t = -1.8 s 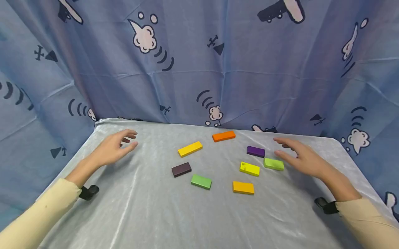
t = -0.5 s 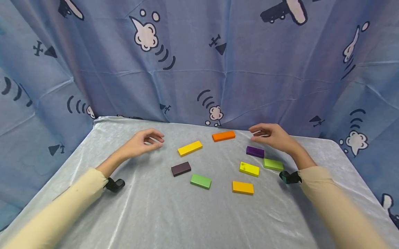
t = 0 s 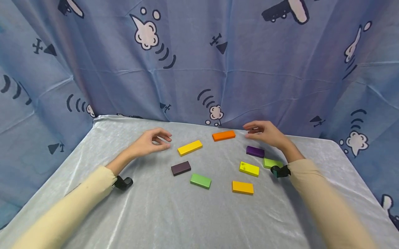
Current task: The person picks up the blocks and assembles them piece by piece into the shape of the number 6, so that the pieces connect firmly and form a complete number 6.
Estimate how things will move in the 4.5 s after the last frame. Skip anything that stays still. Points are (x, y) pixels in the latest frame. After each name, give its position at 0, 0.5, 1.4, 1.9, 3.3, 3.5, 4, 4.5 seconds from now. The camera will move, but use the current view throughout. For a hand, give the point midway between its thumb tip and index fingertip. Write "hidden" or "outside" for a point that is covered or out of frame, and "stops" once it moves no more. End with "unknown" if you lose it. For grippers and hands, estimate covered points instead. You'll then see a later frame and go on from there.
left hand: (177, 141) (183, 145) (190, 146) (190, 149) stops
right hand: (251, 133) (247, 131) (240, 130) (240, 130) (238, 135) (238, 135) (237, 135) (234, 134)

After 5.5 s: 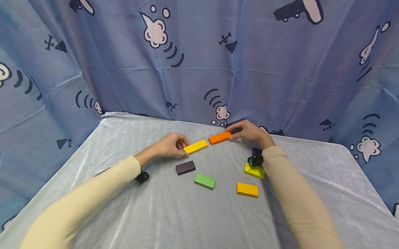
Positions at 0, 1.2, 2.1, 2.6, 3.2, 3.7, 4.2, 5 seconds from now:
left hand: (195, 151) (196, 152) (199, 154) (200, 154) (200, 154) (200, 154) (202, 155) (191, 160)

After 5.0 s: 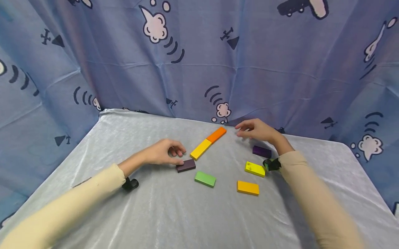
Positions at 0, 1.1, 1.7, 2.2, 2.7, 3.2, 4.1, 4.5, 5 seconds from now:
left hand: (191, 158) (190, 169) (191, 168) (192, 168) (191, 168) (190, 169) (196, 171) stops
right hand: (243, 132) (252, 155) (253, 163) (259, 169) stops

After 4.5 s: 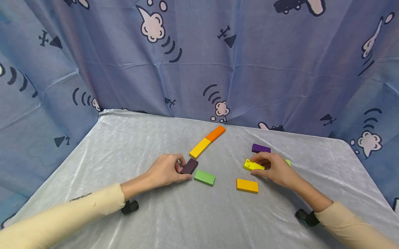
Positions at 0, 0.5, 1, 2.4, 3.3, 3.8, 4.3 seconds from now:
green block: (204, 178) (204, 178) (204, 178) (211, 179) (222, 180) stops
right hand: (257, 167) (257, 167) (232, 173) (222, 183) (233, 184) stops

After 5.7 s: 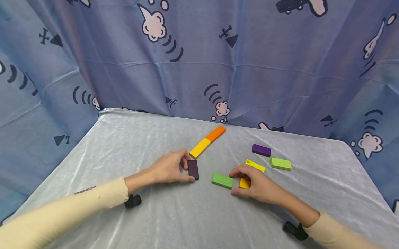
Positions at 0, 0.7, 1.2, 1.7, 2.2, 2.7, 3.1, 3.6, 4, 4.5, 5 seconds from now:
amber yellow-orange block: (245, 184) (245, 184) (245, 184) (245, 184) (245, 184) (245, 184) (245, 184) (245, 184) (251, 186) (241, 179) (238, 176)
right hand: (237, 184) (233, 184) (231, 186) (227, 185) (227, 183) (226, 183) (227, 183) (254, 184) (259, 187) (250, 180) (246, 176)

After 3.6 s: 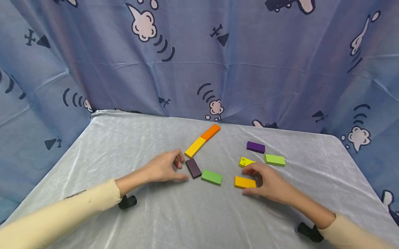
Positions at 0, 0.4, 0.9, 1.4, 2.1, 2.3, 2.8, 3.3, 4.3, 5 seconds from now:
amber yellow-orange block: (245, 183) (244, 183) (235, 176) (233, 173) stops
right hand: (248, 181) (253, 184) (245, 177) (241, 173) (239, 172) (239, 172) (254, 166) (254, 163) (250, 159) (249, 160)

